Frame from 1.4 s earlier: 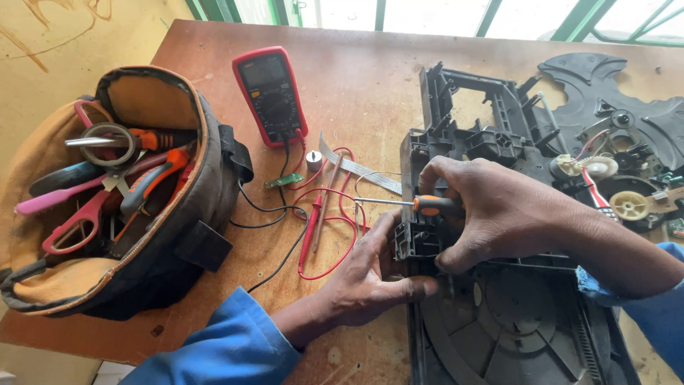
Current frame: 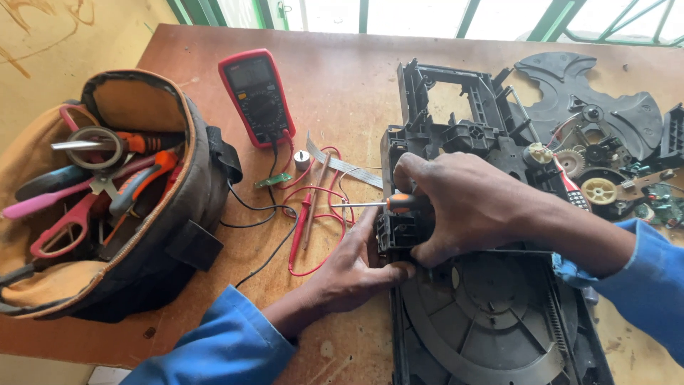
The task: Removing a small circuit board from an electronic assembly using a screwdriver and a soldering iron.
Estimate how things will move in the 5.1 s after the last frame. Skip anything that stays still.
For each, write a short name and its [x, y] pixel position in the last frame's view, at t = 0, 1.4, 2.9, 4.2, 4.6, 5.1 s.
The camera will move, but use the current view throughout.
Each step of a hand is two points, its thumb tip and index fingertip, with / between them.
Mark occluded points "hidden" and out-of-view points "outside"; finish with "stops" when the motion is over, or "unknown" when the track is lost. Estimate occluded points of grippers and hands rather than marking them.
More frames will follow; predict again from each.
orange and black screwdriver: [389, 203] [569, 188] [536, 178] [536, 132] [512, 153] [596, 115]
black plastic disc tray: [492, 315] [453, 303] [458, 308] [449, 308] [432, 261] [465, 164]
black plastic drive chassis: [454, 134] [466, 161] [462, 156] [460, 122] [479, 59] [479, 59]
small green circuit board with ribbon cable: hidden hidden hidden [424, 220] [366, 150] [369, 114]
left hand: [413, 269]/[414, 206] [388, 259]/[392, 236] [388, 267]/[390, 231] [378, 273]/[404, 233] [326, 219]/[356, 176] [385, 184]/[381, 152]
right hand: [419, 260]/[409, 193] [574, 218]/[555, 182] [544, 243]/[543, 191] [528, 194]/[527, 142] [516, 200]/[514, 177] [577, 118]/[557, 134]

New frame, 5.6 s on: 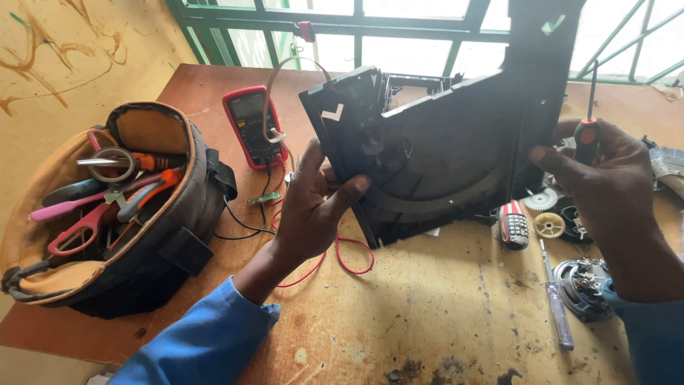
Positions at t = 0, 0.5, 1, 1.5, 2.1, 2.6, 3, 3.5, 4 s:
orange and black screwdriver: [588, 123] [596, 129] [539, 143] [539, 149] [543, 106] [493, 110] [460, 126] [435, 127] [447, 226]
black plastic disc tray: [444, 144] [465, 203] [440, 206] [440, 212] [461, 142] [439, 195] [440, 220] [451, 223] [428, 224]
small green circuit board with ribbon cable: hidden hidden hidden hidden hidden [354, 210] [370, 251] [394, 277] [379, 273]
left hand: [366, 180]/[356, 151] [359, 219]/[366, 223] [355, 229]/[356, 233] [376, 250]/[395, 245] [374, 199]/[356, 174] [382, 246]/[385, 239] [389, 280]/[397, 311] [418, 375]/[367, 383] [385, 298]/[387, 267]
right hand: [533, 151]/[550, 135] [566, 163]/[546, 140] [511, 165]/[520, 160] [506, 169]/[511, 159] [543, 113]/[524, 124] [480, 127]/[487, 121] [453, 142]/[461, 145] [432, 138]/[448, 135] [451, 234]/[452, 204]

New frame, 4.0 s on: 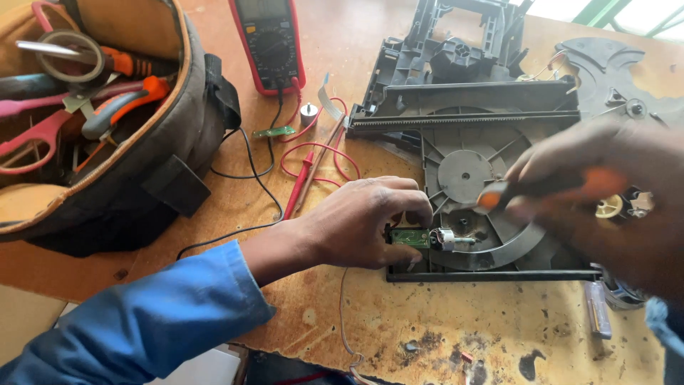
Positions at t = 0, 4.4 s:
orange and black screwdriver: [518, 192] [486, 237]
left hand: [413, 265]/[421, 231] [428, 254]/[439, 241]
right hand: [521, 204]/[532, 165] [475, 256]/[476, 219]

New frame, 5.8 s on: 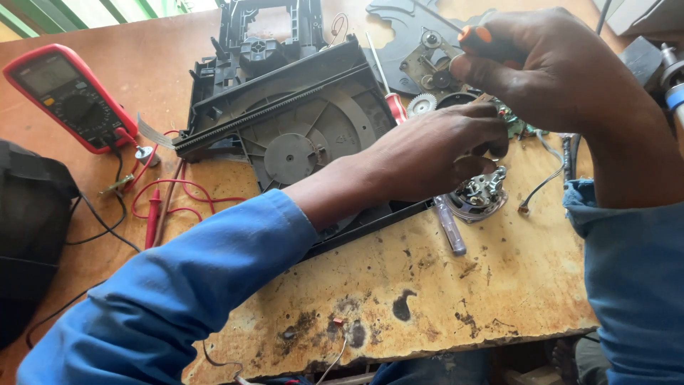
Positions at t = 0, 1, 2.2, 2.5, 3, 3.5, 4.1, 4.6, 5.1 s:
orange and black screwdriver: [466, 34] [298, 206] [320, 204] [330, 208] [361, 218] [349, 220] [345, 227] [341, 206] [338, 207]
black plastic disc tray: [305, 155] [312, 151] [313, 154] [325, 158] [313, 193] [313, 181] [319, 164] stops
small green circuit board with ribbon cable: hidden [249, 234] [249, 234] [258, 238] [267, 234] [265, 238] [259, 237] [253, 240] [264, 237]
left hand: [492, 168]/[503, 149] [252, 279]/[252, 227] [257, 279]/[258, 218] [267, 279]/[271, 219] [288, 272]/[269, 223] [283, 277]/[269, 228] [271, 279]/[269, 222] [249, 257]/[261, 228] [241, 243]/[245, 243]
right hand: [456, 66]/[482, 82] [292, 237]/[288, 217] [310, 226]/[316, 218] [321, 225]/[333, 220] [342, 226]/[337, 212] [343, 220]/[352, 210] [313, 224]/[323, 219] [307, 217]/[323, 223] [301, 216]/[313, 221]

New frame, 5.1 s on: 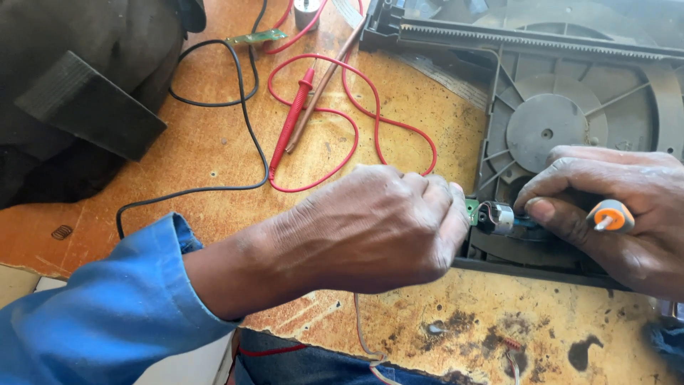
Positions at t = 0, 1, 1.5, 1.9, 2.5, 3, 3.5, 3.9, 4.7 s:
orange and black screwdriver: [608, 219] [496, 277] [524, 228] [528, 236] [500, 235] [497, 246] [510, 256] [610, 222] [535, 253]
small green circuit board with ribbon cable: [470, 212] [451, 211] [452, 212] [455, 215] [464, 217] [470, 225] [464, 228] [465, 216] [455, 213]
left hand: [444, 209]/[437, 208] [423, 275]/[429, 209] [426, 248]/[433, 210] [435, 220]/[429, 214] [456, 247]/[442, 203] [481, 245]/[450, 211] [450, 244]/[441, 204] [446, 238]/[435, 219] [378, 230]/[425, 189]
right hand: [530, 204]/[521, 211] [459, 232]/[473, 195] [451, 229]/[465, 202] [457, 235]/[475, 211] [439, 240]/[478, 205] [457, 244]/[480, 211] [456, 240]/[488, 214] [489, 213]/[500, 182] [475, 217]/[488, 207]

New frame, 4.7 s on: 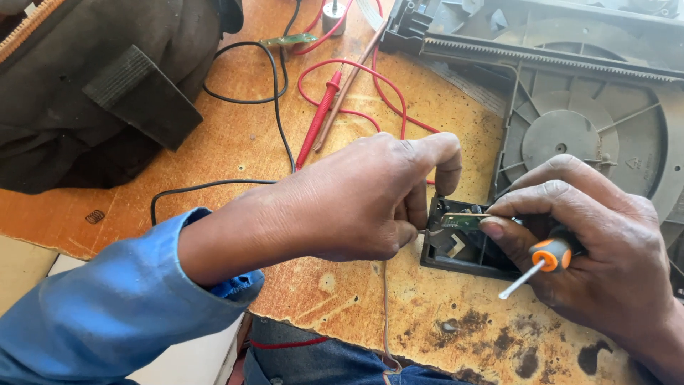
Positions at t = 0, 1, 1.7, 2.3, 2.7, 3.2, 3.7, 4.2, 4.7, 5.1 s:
orange and black screwdriver: [543, 261] outside [648, 189] [592, 205] [616, 239] [591, 233] [556, 223] [560, 232] [541, 244] [536, 245]
small green circuit board with ribbon cable: [466, 220] [584, 173] [540, 173] [466, 151] [453, 166] hidden hidden hidden hidden hidden
left hand: [392, 233]/[439, 195] [404, 236]/[445, 209] outside [412, 99]/[439, 90] [447, 210]/[456, 186] [499, 226]/[514, 203] [525, 225]/[525, 204] [508, 211]/[519, 201] [504, 207]/[499, 202] [501, 206]/[492, 204]
right hand: [485, 224]/[498, 216] [617, 176]/[602, 196] [561, 186]/[553, 208] [533, 210]/[518, 200] [525, 253]/[524, 209] [504, 247]/[518, 219] [501, 232]/[514, 215] [509, 240]/[523, 226] [519, 229]/[527, 221] [524, 223]/[528, 216]

